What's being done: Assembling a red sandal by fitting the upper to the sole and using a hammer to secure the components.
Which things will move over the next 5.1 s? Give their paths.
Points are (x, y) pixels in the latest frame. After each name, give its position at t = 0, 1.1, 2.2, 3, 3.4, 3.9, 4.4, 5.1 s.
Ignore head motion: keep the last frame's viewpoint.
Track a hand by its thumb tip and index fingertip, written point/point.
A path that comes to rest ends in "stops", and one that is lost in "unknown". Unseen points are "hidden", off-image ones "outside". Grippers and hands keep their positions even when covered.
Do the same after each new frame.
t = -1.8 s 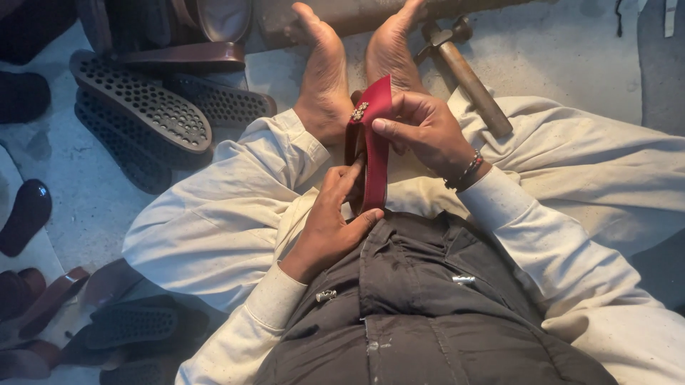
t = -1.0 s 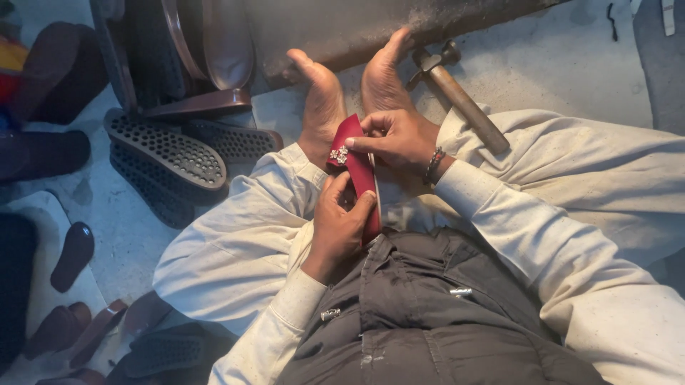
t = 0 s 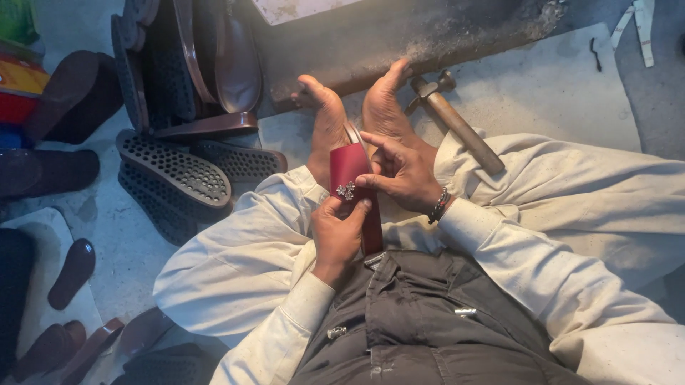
red sandal with ornament: (355, 187) (362, 186) (363, 188) (362, 203) (363, 201) (358, 198) (361, 197) (363, 192)
left hand: (370, 201)/(366, 197) (352, 147)/(349, 158) (362, 146)/(355, 156) (383, 260)/(335, 202) (385, 253)/(352, 200) (381, 250)/(353, 200) (369, 237)/(353, 201) (364, 231)/(352, 200)
right hand: (358, 180)/(362, 135) (362, 182)/(362, 137) (368, 157)/(366, 140) (376, 231)/(387, 229) (378, 231)/(381, 230) (375, 214)/(377, 213) (370, 209)/(379, 208) (371, 199)/(383, 200)

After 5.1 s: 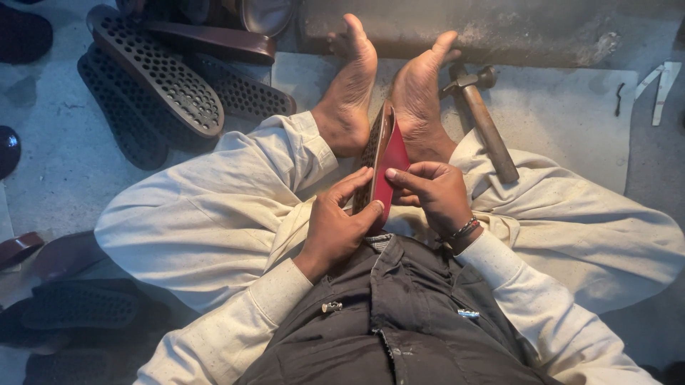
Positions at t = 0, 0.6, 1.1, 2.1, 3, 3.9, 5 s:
red sandal with ornament: (385, 164) (382, 169) (381, 172) (373, 182) (391, 162) (395, 163) (393, 169)
left hand: (381, 203)/(373, 169) (377, 183)/(366, 151) (374, 183)/(375, 153) (380, 176)/(379, 146) (394, 164)/(395, 127) (401, 148)/(394, 136) (406, 137)/(392, 143)
right hand: (388, 173)/(398, 178) (384, 164)/(399, 176) (389, 160)/(388, 141) (384, 165)/(391, 159) (415, 131)/(428, 117) (411, 129)/(439, 121) (400, 132)/(418, 115)

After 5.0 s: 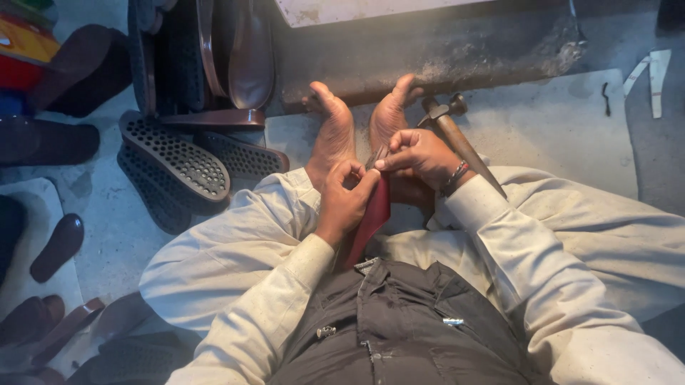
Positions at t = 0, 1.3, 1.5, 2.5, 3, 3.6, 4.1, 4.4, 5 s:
red sandal with ornament: (372, 205) (316, 229) (300, 202) (246, 247) (317, 315) (287, 262) (289, 266) (283, 272) (292, 268)
wooden-handled hammer: (462, 147) (297, 188) (267, 264) (379, 177) (232, 252) (266, 318) (278, 368) (311, 239) (328, 323)
left hand: (377, 175)/(366, 182) (309, 238)/(324, 210) (289, 225)/(288, 213) (221, 207)/(204, 175) (314, 254)/(337, 236) (251, 215)/(256, 195) (246, 227)/(250, 213) (234, 223)/(241, 218) (247, 214)/(253, 208)
right hand: (374, 169)/(389, 151) (333, 194)/(301, 171) (294, 335)/(274, 226) (403, 201)/(378, 162) (291, 307)/(251, 211) (296, 364)/(266, 270) (305, 376)/(272, 331) (338, 261)/(321, 242) (343, 311)/(337, 293)

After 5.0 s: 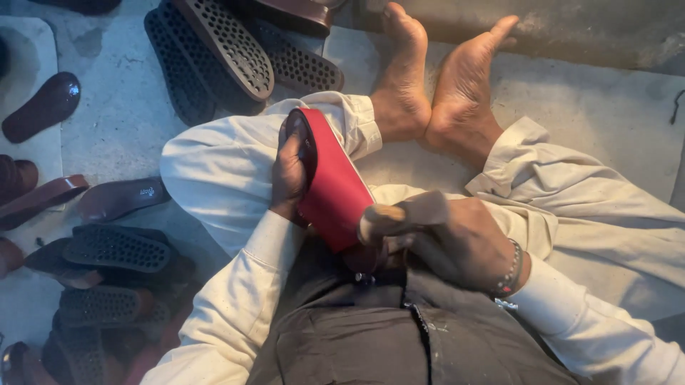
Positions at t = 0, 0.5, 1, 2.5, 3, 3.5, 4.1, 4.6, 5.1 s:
red sandal with ornament: (330, 187) (339, 184) (359, 179) (340, 53) (330, 61) (401, 79) (391, 96) (367, 70) outside
wooden-handled hammer: (412, 225) (489, 180) (452, 195) (545, 122) (448, 165) (497, 133) (518, 110) (539, 134) (539, 134)
left hand: (301, 115)/(303, 112) (303, 100)/(303, 87) (368, 84)/(365, 65) (282, 15)/(271, 31) (365, 58)/(354, 65) (423, 121)/(389, 111) (402, 107)/(413, 104) (367, 82)/(368, 86) (320, 81)/(325, 99)
right hand: (419, 221)/(416, 202) (446, 198)/(446, 177) (413, 199)/(423, 184) (506, 96)/(518, 87) (412, 157)/(433, 144) (444, 127)/(452, 124) (476, 108)/(491, 105) (384, 146)/(383, 133) outside/(309, 2)

